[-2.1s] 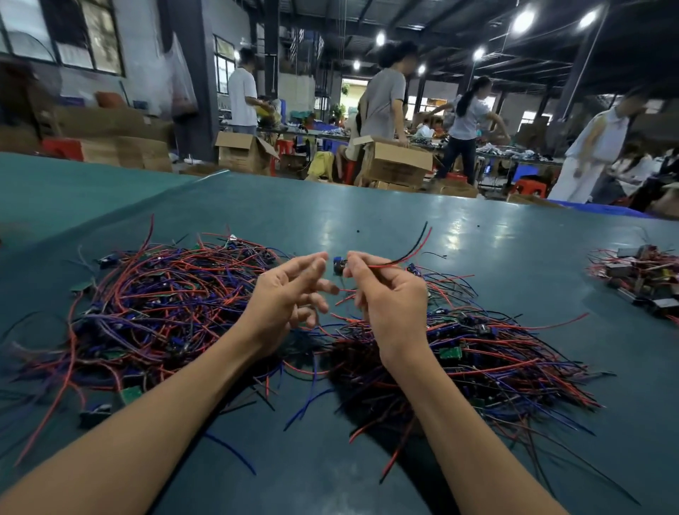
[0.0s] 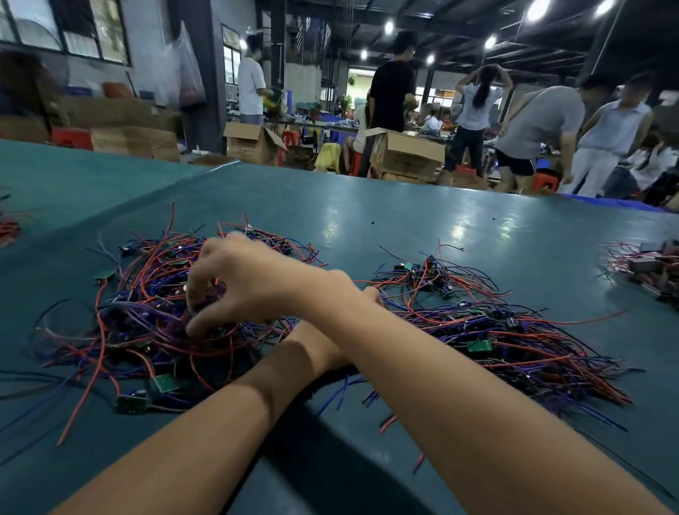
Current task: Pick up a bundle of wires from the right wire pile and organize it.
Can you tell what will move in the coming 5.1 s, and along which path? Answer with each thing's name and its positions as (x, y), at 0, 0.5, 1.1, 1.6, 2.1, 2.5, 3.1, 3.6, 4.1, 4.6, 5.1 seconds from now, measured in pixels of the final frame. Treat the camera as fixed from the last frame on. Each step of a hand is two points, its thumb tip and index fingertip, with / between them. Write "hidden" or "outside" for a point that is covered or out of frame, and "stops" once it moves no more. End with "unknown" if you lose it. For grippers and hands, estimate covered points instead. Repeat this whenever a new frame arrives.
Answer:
small circuit board with wires: hidden (258, 187) (331, 191) (362, 258) (362, 258) (364, 258) (355, 274) (357, 302) (341, 328) (365, 284) (358, 270)
right hand: (189, 330)/(197, 306) (255, 171)/(260, 186) (332, 204)/(321, 198) (357, 269)/(358, 260) (364, 265)/(364, 255) (367, 270)/(365, 252) (354, 270)/(365, 281) (351, 286)/(345, 301) (337, 312)/(336, 332) (366, 267)/(353, 272) (372, 254)/(355, 270)

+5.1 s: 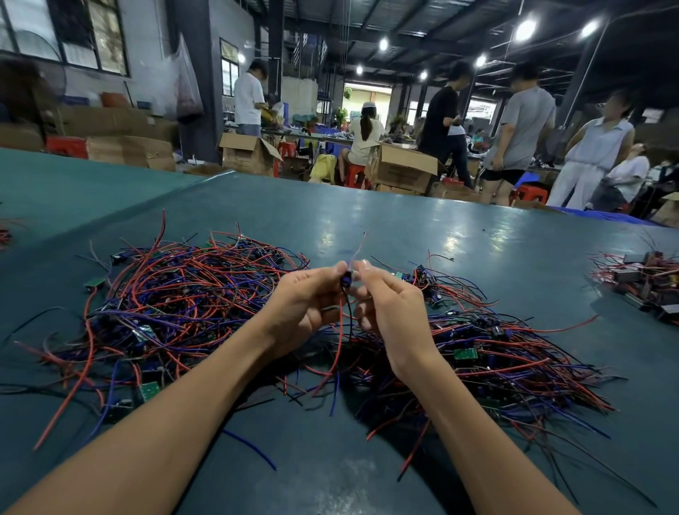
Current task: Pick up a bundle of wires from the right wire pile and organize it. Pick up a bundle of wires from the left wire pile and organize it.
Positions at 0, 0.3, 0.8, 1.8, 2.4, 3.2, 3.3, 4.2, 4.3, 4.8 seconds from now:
small circuit board with wires: (346, 279) (337, 273) (335, 275) (325, 255) (345, 272) (387, 267) (412, 266) hidden hidden hidden
left hand: (349, 267)/(360, 281) (336, 264)/(349, 266) (336, 265)/(348, 270) (321, 257)/(340, 258) (339, 269)/(335, 282) (361, 284)/(359, 267) (364, 286)/(365, 277) (385, 299)/(399, 292) (340, 259)/(353, 249) (241, 274)/(240, 273)
right hand: (360, 263)/(343, 279) (336, 285)/(324, 296) (338, 288)/(327, 313) (370, 255)/(360, 301) (357, 266)/(346, 262) (441, 250)/(430, 244) (469, 246)/(457, 239) (484, 241)/(492, 209) (368, 275)/(356, 254) (318, 338)/(302, 331)

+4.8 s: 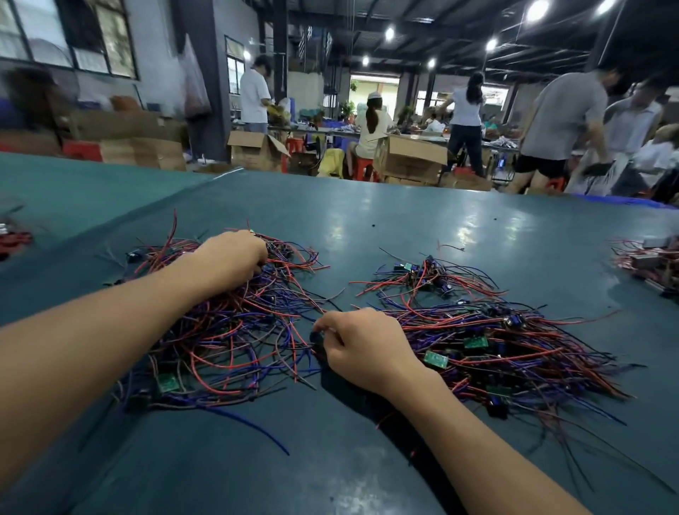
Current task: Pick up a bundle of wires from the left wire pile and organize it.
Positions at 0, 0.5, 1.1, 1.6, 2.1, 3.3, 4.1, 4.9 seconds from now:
small circuit board with wires: hidden (303, 220) (370, 273) (355, 255) (378, 259) (419, 260) (379, 264) (332, 287)
left hand: (251, 268)/(250, 267) (326, 224)/(345, 187) (405, 251)/(410, 205) (353, 191)/(367, 192) (352, 267)/(368, 281) (413, 352)/(393, 364) (330, 243)/(354, 274) (336, 263)/(350, 283)
right hand: (328, 328)/(312, 322) (326, 304)/(323, 279) (317, 294)/(325, 296) (350, 262)/(346, 262) (382, 245)/(372, 258) (412, 238)/(418, 262) (370, 245)/(367, 271) (326, 286)/(337, 302)

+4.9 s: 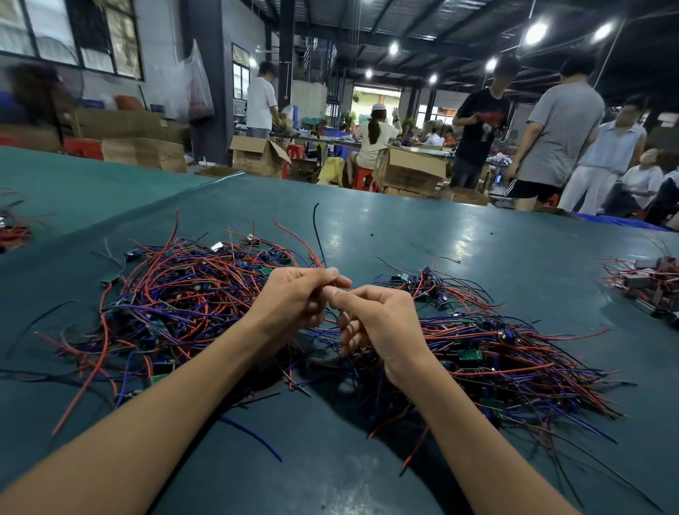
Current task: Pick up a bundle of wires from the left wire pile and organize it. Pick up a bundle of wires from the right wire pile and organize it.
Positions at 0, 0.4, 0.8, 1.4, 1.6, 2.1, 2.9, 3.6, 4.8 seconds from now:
small circuit board with wires: (330, 294) (316, 317) (320, 327) (312, 313) (323, 290) (330, 271) (336, 273) (373, 295) hidden
left hand: (335, 271)/(348, 291) (307, 252)/(320, 268) (295, 251)/(302, 265) (272, 228)/(292, 231) (312, 246)/(341, 259) (325, 258)/(355, 270) (326, 261)/(309, 270) (323, 261)/(324, 264) unknown
right hand: (325, 293)/(335, 310) (302, 321)/(320, 334) (306, 338)/(325, 342) (312, 326)/(307, 321) (326, 306)/(311, 299) (334, 288)/(326, 294) (338, 286)/(343, 304) (404, 324)/(390, 338) (214, 316)/(229, 327)

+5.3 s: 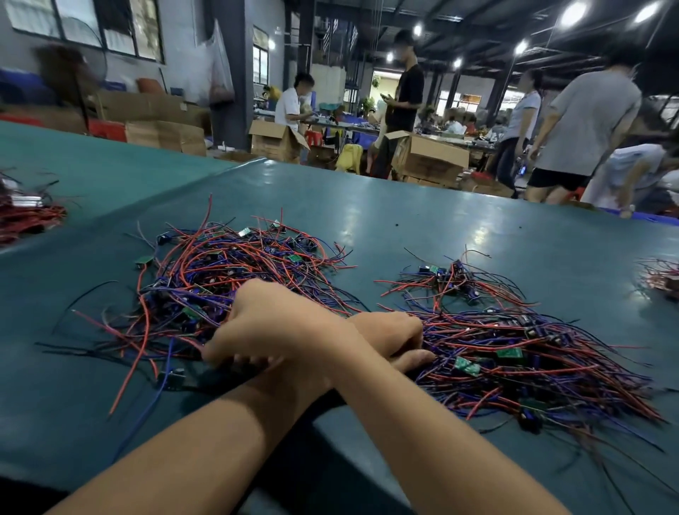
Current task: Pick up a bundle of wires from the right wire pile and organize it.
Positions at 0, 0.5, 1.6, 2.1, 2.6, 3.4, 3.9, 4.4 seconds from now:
small circuit board with wires: (288, 288) (362, 219) (384, 305) (378, 317) (358, 342) (359, 348) (410, 284) (380, 253)
left hand: (428, 340)/(408, 344) (420, 319)/(403, 332) (382, 256)/(388, 273) (380, 257)/(385, 274) (351, 248)/(355, 259) (338, 243)/(341, 261) (405, 271)/(410, 294) (374, 244)/(390, 254)
right hand: (206, 354)/(236, 357) (362, 222)/(347, 231) (363, 288)/(354, 306) (368, 289)/(358, 316) (349, 309)/(341, 337) (351, 313)/(340, 335) (413, 254)/(393, 257) (375, 275)/(363, 291)

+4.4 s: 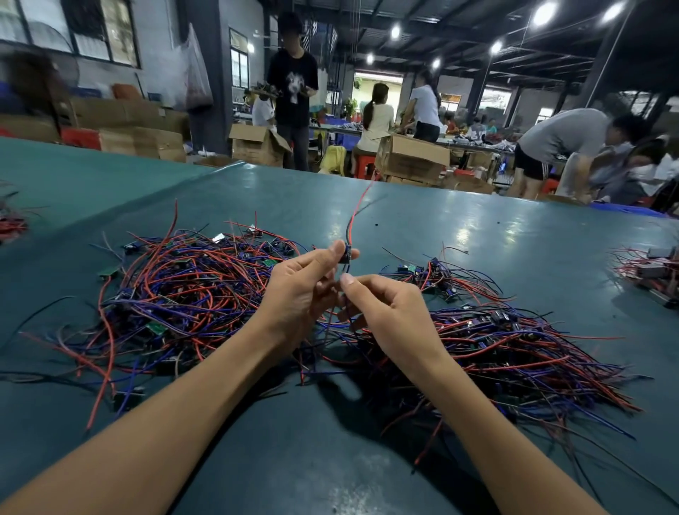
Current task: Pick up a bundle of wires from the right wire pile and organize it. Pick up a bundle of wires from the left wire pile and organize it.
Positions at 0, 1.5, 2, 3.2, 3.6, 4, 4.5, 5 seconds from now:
small circuit board with wires: (345, 255) (324, 254) (313, 252) (452, 272) (562, 282) hidden hidden hidden
left hand: (342, 245)/(360, 256) (325, 247)/(351, 255) (315, 246)/(328, 256) (445, 277)/(444, 281) (546, 280)/(546, 305) (467, 299)/(441, 296) (269, 242)/(266, 245) (278, 246)/(282, 231)
right hand: (345, 277)/(333, 294) (367, 269)/(390, 323) (359, 275)/(383, 325) (305, 340)/(333, 357) unknown

